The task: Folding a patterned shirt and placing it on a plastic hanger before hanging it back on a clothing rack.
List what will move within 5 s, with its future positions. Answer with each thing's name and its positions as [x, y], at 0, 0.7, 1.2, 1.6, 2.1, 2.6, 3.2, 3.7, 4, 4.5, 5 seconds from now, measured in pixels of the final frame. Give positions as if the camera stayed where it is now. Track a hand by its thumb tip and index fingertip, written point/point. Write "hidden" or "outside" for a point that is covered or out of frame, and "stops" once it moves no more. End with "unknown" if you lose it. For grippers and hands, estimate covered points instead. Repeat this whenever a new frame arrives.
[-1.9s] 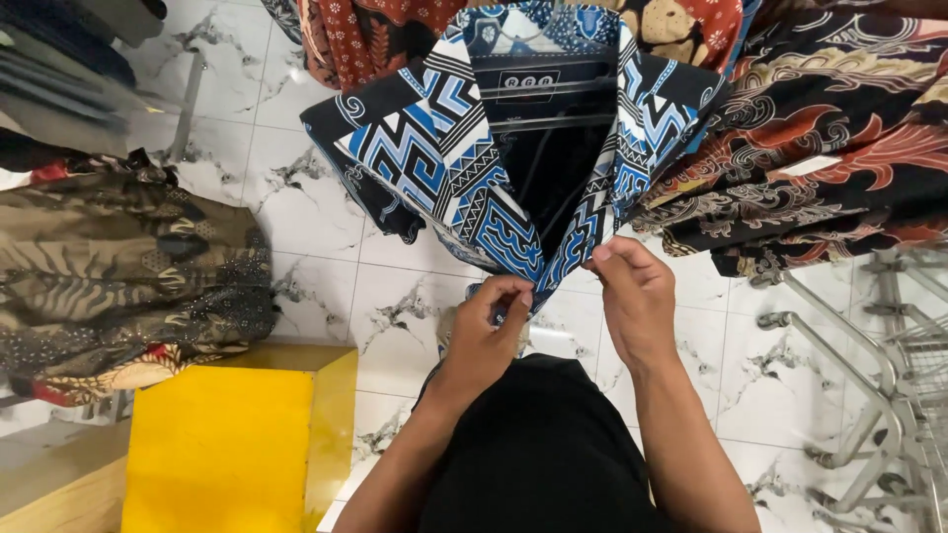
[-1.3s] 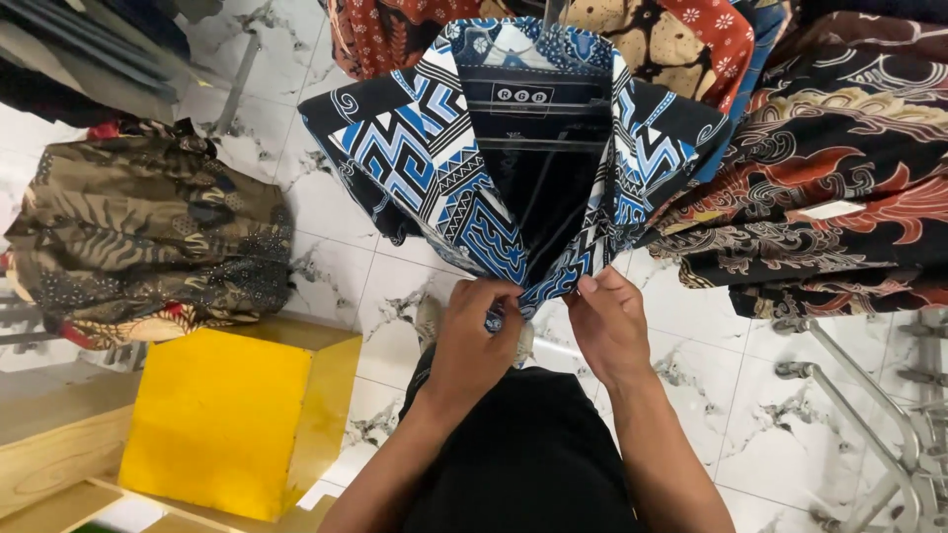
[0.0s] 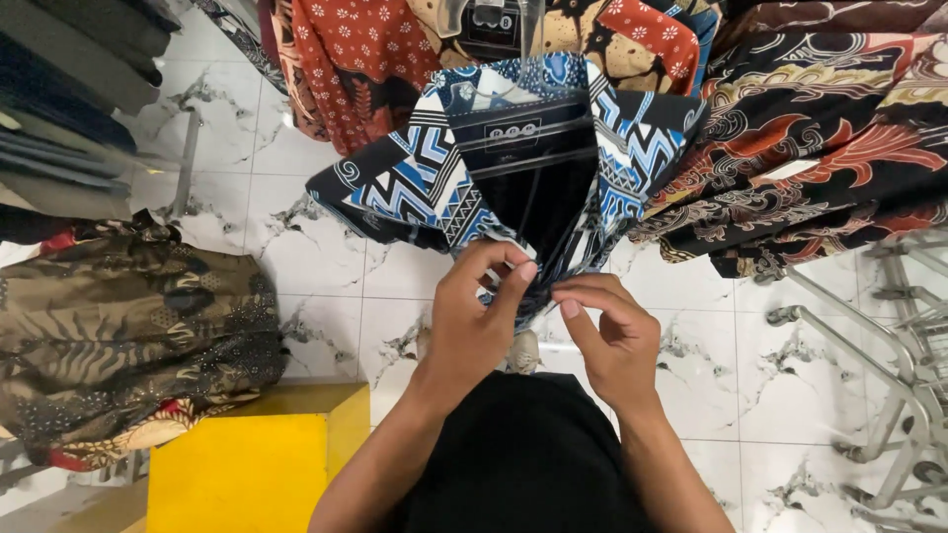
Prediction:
blue and black patterned shirt on a clear hanger: [504, 192] [489, 201] [499, 202] [495, 202] [493, 196] [490, 196] [492, 198] [493, 192] [496, 190] [492, 190] [485, 187]
left hand: [533, 264]/[530, 263] [528, 280]/[525, 280] [549, 280]/[548, 278] [544, 284]/[549, 278] [539, 264]/[544, 254] [532, 272]/[539, 264] [544, 279]/[539, 266] [527, 273]/[536, 263] [530, 271]/[540, 260] [520, 275]/[529, 261] [520, 274]/[525, 263]
right hand: [563, 296]/[552, 292] [591, 249]/[583, 270] [578, 292]/[574, 307] [577, 283]/[575, 300] [561, 280]/[556, 293] [559, 276]/[555, 287] [552, 286]/[565, 280] [544, 275]/[553, 269] [550, 271]/[553, 270] [544, 270]/[543, 271] [563, 244]/[574, 251]

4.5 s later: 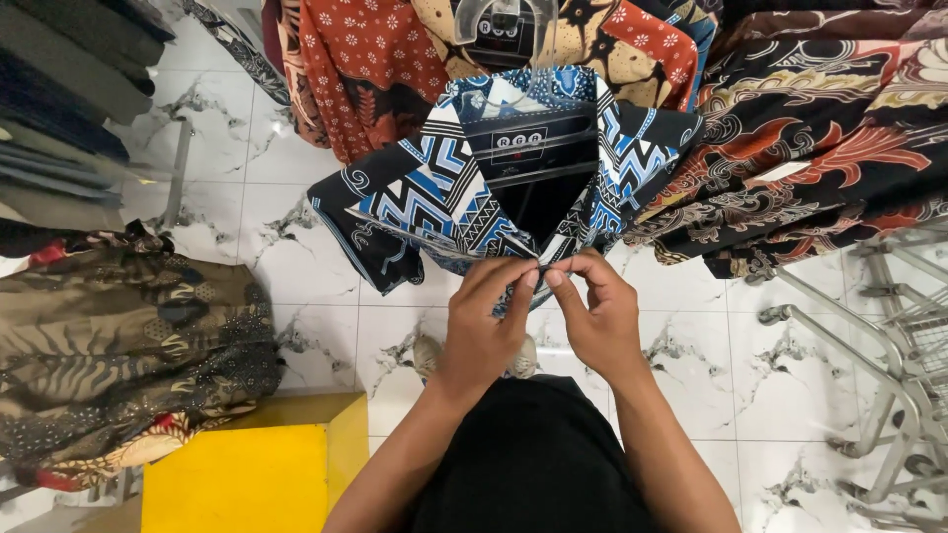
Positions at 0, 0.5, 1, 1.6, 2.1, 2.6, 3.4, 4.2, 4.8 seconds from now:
blue and black patterned shirt on a clear hanger: [501, 192] [493, 190] [481, 185] [457, 181] [503, 166] [525, 166] [514, 146] [512, 141] [513, 134]
left hand: [531, 276]/[539, 261] [529, 275]/[535, 264] [499, 269]/[503, 259] [449, 229]/[449, 215] [531, 200]/[527, 202] [565, 194]/[565, 197] [554, 186]/[556, 172] [551, 191]/[550, 175] [539, 169]/[543, 158]
right hand: [552, 271]/[551, 272] [572, 245]/[581, 251] [576, 246]/[565, 264] [542, 281]/[531, 295] [564, 231]/[555, 244] [574, 204]/[559, 216] [559, 210]/[556, 206] [587, 182]/[550, 189] [542, 187]/[547, 185]

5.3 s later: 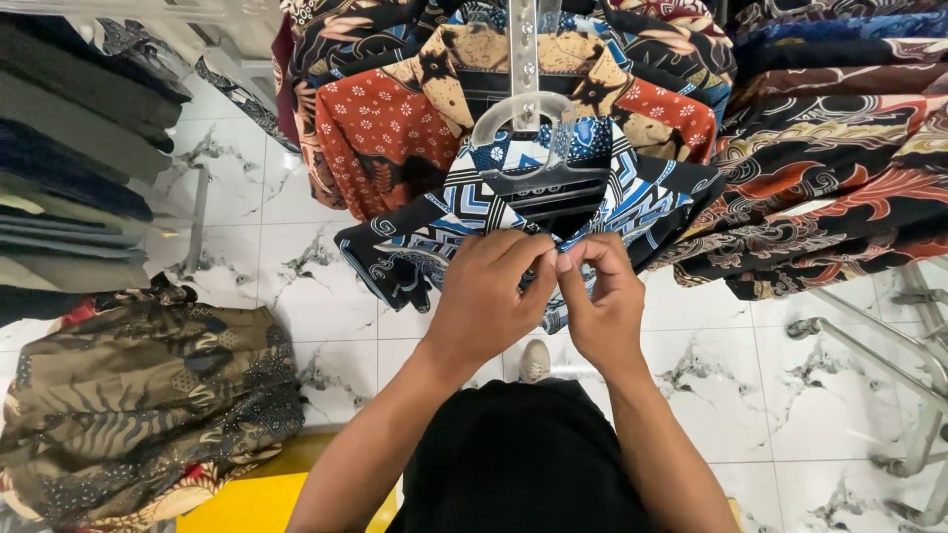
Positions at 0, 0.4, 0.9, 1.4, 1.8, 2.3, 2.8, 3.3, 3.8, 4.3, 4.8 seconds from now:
blue and black patterned shirt on a clear hanger: [530, 216] [530, 215] [531, 212] [533, 216] [531, 222] [523, 230] [517, 235] [518, 240] [474, 231] [495, 214] [501, 276]
left hand: [554, 255]/[557, 243] [552, 249]/[551, 244] [548, 246]/[552, 248] [540, 244]/[542, 241] [531, 248]/[533, 253] [460, 212]/[462, 205] [444, 194]/[432, 171] [357, 262]/[353, 271] [366, 219]/[359, 149] [426, 156]/[444, 137] [417, 243]/[424, 211]
right hand: [562, 254]/[564, 259] [563, 247]/[562, 255] [557, 248]/[560, 252] [555, 249]/[557, 250] [547, 255]/[549, 255] [621, 217]/[639, 204] [603, 172]/[608, 160] [655, 244]/[661, 251] [606, 220]/[644, 168] [622, 200]/[631, 171] [612, 269]/[619, 251]

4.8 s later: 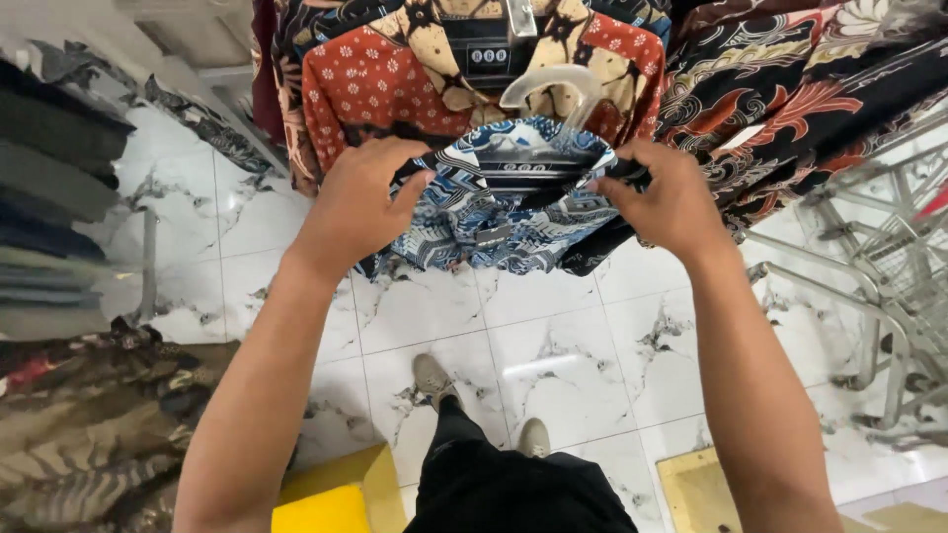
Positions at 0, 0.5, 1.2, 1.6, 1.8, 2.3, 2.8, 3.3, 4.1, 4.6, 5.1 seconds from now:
blue and black patterned shirt on a clear hanger: [507, 204] [545, 380] [556, 429] [576, 442] [541, 422] [612, 479] [556, 512] [524, 442] [526, 491] [571, 431] [538, 498]
left hand: [428, 176]/[429, 149] [520, 445]/[504, 410] [508, 481]/[498, 484] [474, 458]/[503, 429] [484, 507]/[482, 496] [466, 504]/[514, 482] [473, 461]/[490, 442] [489, 519]/[487, 516] outside [437, 474]/[488, 453] [453, 485]/[464, 474]
right hand: [603, 186]/[607, 168] [640, 410]/[638, 407] [647, 474]/[638, 467] [698, 449]/[674, 423] [652, 511]/[616, 471] [727, 465]/[711, 439] [676, 444]/[640, 415] [641, 513]/[622, 496] outside/[622, 526] [700, 463]/[671, 452] [636, 456]/[623, 438]

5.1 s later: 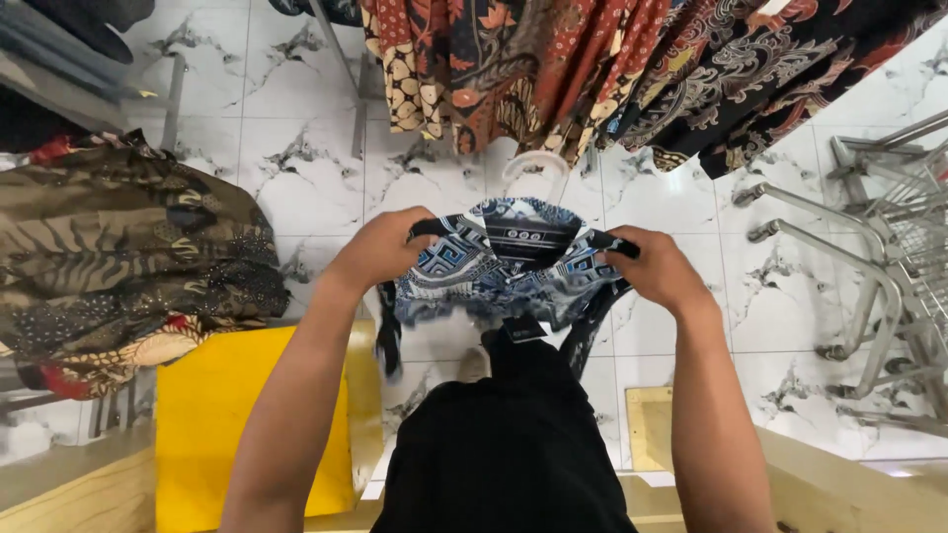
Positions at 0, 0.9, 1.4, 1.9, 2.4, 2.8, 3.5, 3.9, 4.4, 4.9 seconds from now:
blue and black patterned shirt on a clear hanger: [507, 274] outside outside outside outside [518, 0] [525, 13] outside [517, 21] [538, 18]
left hand: [429, 239]/[441, 237] outside outside outside outside outside [378, 130]/[342, 136] [469, 158]/[453, 161] [514, 165]/[519, 166] [607, 103]/[611, 126]
right hand: [607, 253]/[598, 239] outside outside outside outside/[683, 5] [702, 16]/[698, 22] outside outside [684, 49]/[671, 37] [661, 106]/[630, 108]

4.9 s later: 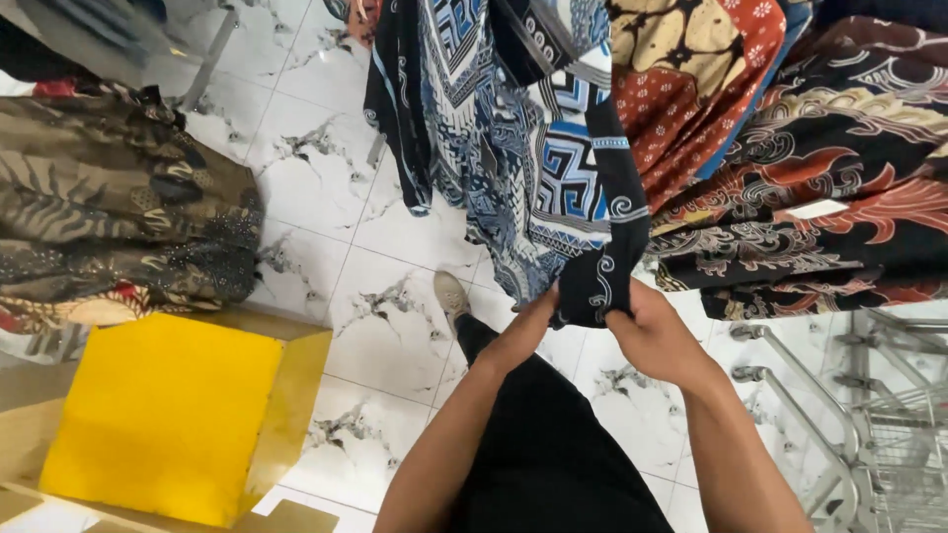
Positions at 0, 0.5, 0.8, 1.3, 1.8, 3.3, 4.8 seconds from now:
blue and black patterned shirt on a clear hanger: [526, 163] [513, 195] [514, 198] [540, 211] [592, 206] [629, 202] [638, 224]
left hand: [568, 276]/[576, 286] [485, 308]/[481, 324] [484, 319]/[491, 362] [536, 339]/[547, 372] [576, 354]/[596, 372] [625, 324]/[604, 325] [645, 356]/[679, 386]
right hand: [619, 306]/[585, 297] [622, 293]/[615, 260] [618, 258]/[610, 285] [689, 258]/[678, 238] [653, 272]/[660, 276] [723, 226]/[750, 265] [746, 265]/[759, 309]

